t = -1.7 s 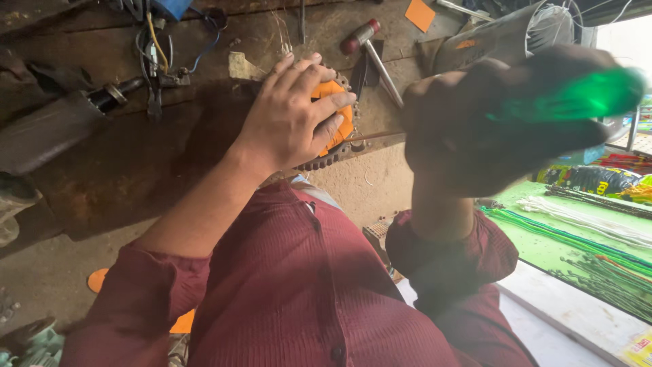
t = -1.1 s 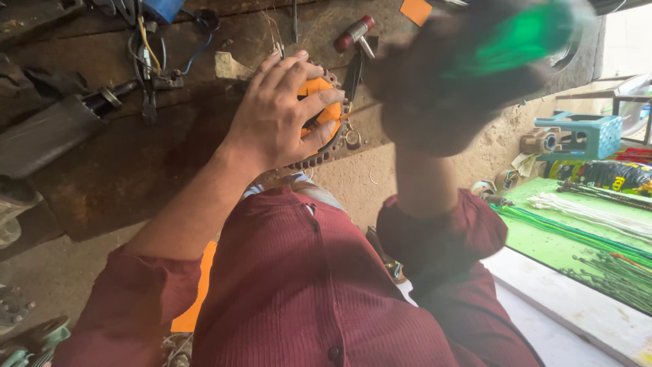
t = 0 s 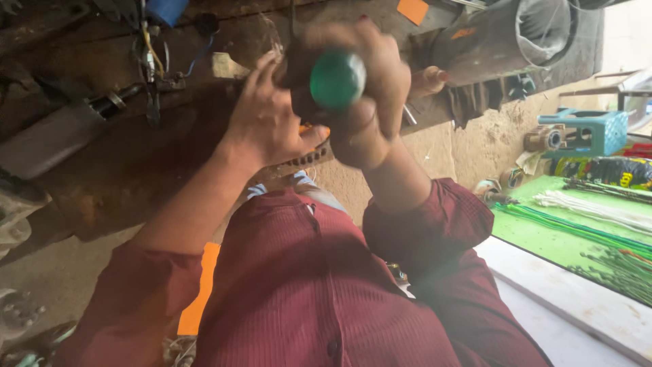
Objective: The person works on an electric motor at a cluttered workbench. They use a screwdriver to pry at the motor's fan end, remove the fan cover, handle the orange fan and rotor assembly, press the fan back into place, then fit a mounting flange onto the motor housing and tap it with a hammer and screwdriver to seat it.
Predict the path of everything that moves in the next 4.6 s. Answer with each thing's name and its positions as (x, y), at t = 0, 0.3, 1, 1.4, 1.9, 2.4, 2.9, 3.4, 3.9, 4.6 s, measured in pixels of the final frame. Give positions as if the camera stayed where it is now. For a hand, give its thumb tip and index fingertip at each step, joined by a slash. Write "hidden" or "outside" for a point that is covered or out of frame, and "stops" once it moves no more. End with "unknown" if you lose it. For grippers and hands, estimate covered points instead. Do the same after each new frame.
long green-handled screwdriver: (334, 82) (557, 104) (368, 206) (452, 165) (409, 98) (426, 112) (410, 122) (438, 113) (413, 73) (399, 41)
left hand: (328, 125)/(315, 96) (331, 118)/(333, 89) (276, 146)/(283, 111) (281, 136)/(282, 111) (279, 126)/(280, 111) (280, 130)/(303, 95) (273, 80)/(275, 51) (269, 78)/(275, 54) (269, 81)/(273, 61) (270, 81)/(271, 61)
right hand: (388, 114)/(352, 46) (610, 115)/(536, 50) (414, 241)/(399, 178) (455, 153)/(459, 106) (468, 104)/(400, 66) (488, 112)/(425, 93) (487, 151)/(432, 90) (515, 135)/(458, 95) (485, 73)/(433, 24) (469, 31)/outside

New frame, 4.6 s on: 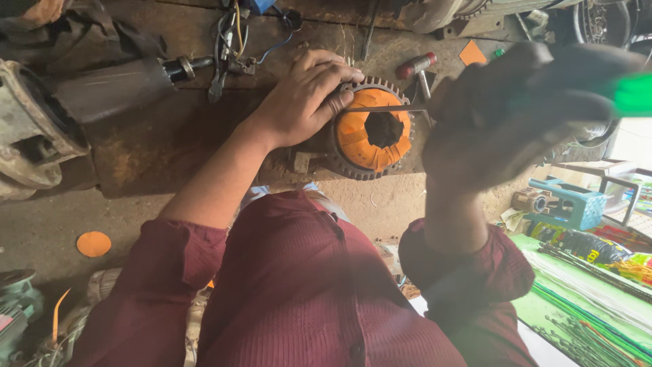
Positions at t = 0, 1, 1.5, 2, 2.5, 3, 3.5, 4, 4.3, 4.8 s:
long green-handled screwdriver: (509, 102) (496, 55) (529, 142) (527, 75) (584, 203) (457, 124) (449, 94) stops
finned motor housing with orange paper lining: (373, 128) (373, 128) (372, 129) (371, 131) (375, 129) (376, 130) (376, 129) (383, 133) (380, 133) (393, 140)
left hand: (351, 96)/(356, 77) (358, 125)/(346, 100) (356, 128)/(347, 101) (355, 129)/(345, 106) (356, 116)/(350, 94) (351, 144)/(332, 86) (363, 160)/(363, 134) (365, 157)/(351, 138) (370, 154)/(348, 140) (367, 171)/(367, 104)
right hand: (596, 119)/(581, 45) (631, 48)/(635, 6) (580, 144)/(514, 128) (604, 82)/(622, 31) outside (441, 153)/(441, 145) (414, 144)/(408, 131) (387, 153)/(380, 135) (380, 158)/(373, 134) (377, 155)/(372, 138)

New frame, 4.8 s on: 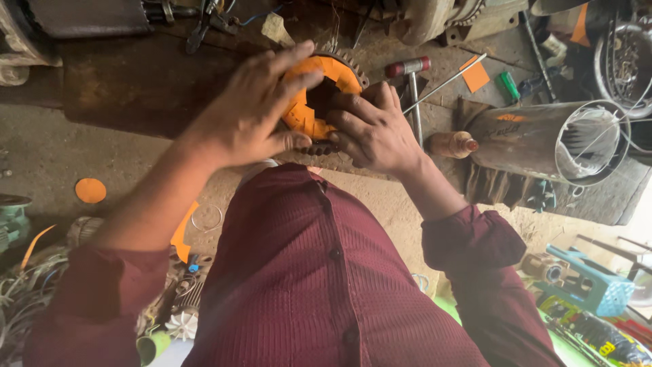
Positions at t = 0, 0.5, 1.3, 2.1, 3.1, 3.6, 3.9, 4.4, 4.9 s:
finned motor housing with orange paper lining: (321, 100) (320, 96) (320, 91) (310, 78) (310, 78) (311, 76) (277, 66) (218, 40) (151, 2)
left hand: (312, 146)/(318, 70) (303, 145)/(317, 56) (287, 124)/(299, 66) (287, 117)/(299, 40) (266, 64)/(261, 35) (279, 64)/(278, 60) (259, 74)/(266, 78) (210, 63)/(222, 56) (220, 67)/(204, 34)
right hand: (332, 136)/(330, 117) (329, 136)/(329, 106) (338, 149)/(367, 88) (354, 142)/(377, 84) (363, 115)/(367, 79) (402, 62)/(374, 36) (382, 46)/(357, 18) (310, 31)/(305, 4) (269, 15)/outside

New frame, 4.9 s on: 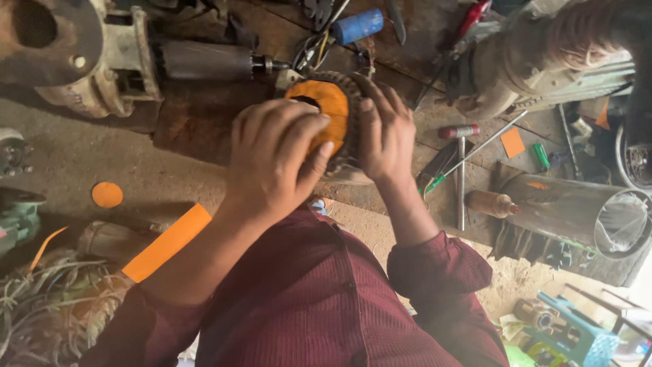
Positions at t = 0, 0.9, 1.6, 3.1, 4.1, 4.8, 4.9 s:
finned motor housing with orange paper lining: (334, 124) (268, 114) (325, 142) (376, 172) stops
flanged pump casing with rotor: (94, 56) (94, 56) (94, 56) (106, 68) (156, 128) (207, 142) (209, 142)
left hand: (327, 144)/(319, 117) (318, 168)/(318, 112) (354, 184)/(380, 158) (22, 56)/(20, 18) (49, 107)/(125, 76) (130, 123)/(188, 98) (129, 120)/(188, 96)
right hand: (367, 102)/(363, 72) (285, 116)/(287, 77) (333, 103)/(340, 102) (71, 66)/(136, 31) (101, 143)/(160, 127) (176, 156)/(225, 144) (177, 157)/(225, 145)

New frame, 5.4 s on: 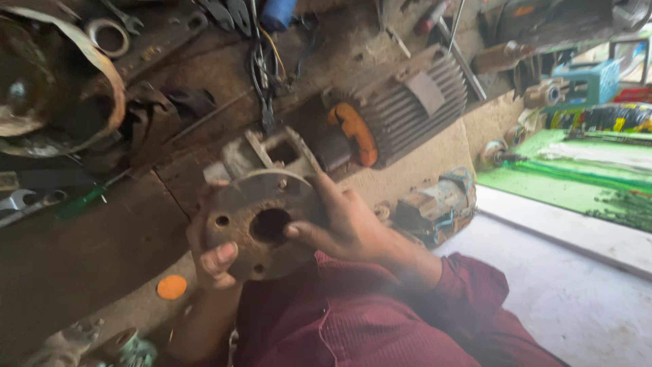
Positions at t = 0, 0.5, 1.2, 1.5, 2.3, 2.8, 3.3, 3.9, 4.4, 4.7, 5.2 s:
long green-handled screwdriver: (456, 25) (456, 25) (456, 25) (456, 25) (456, 25) (456, 25) (456, 25) (456, 25) (504, 40) (493, 38) (513, 51)
flanged pump casing with rotor: (267, 199) (298, 173) (301, 176) (303, 175) (294, 176) (279, 170) (273, 169) (278, 166) (272, 159) (271, 160) (279, 158)
left hand: (231, 245)/(234, 183) (259, 214)/(261, 160) (261, 209)/(258, 158) (265, 205)/(258, 155) (245, 206)/(247, 157) (239, 196)/(221, 155) (247, 206)/(212, 167) (271, 208)/(229, 168) (257, 192)/(201, 153) (244, 190)/(187, 158) (238, 191)/(201, 154)
right hand: (294, 229)/(305, 175) (369, 197)/(367, 174) (356, 159)/(360, 118) (350, 161)/(355, 121) (376, 156)/(381, 112) (374, 172)/(381, 159) (333, 200)/(332, 170) (462, 113)/(457, 107) (459, 54)/(465, 56) (442, 51)/(457, 51) (469, 45)/(491, 36)

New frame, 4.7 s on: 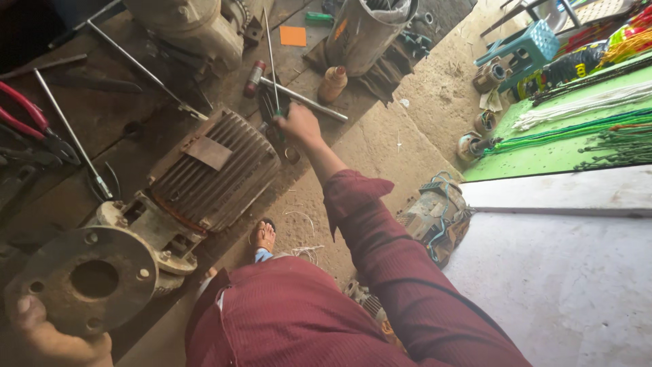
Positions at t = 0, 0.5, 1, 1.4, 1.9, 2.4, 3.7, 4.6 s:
long green-handled screwdriver: (274, 80) (282, 82) (391, 198) (320, 288) (253, 271) (254, 244) (424, 228) (253, 260)
left hand: (74, 304)/(1, 296) (56, 309)/(12, 287) (66, 280)/(50, 247) (78, 268)/(72, 243) (83, 270)/(71, 248) (87, 274)/(72, 258) (75, 319)/(50, 302) (250, 246)/(250, 237)
right hand: (259, 104)/(281, 96) (269, 91)/(287, 75) (414, 186)/(422, 162) (431, 334)/(327, 302) (334, 311)/(266, 284) (336, 263)/(263, 241) (442, 267)/(440, 245) (271, 279)/(257, 264)

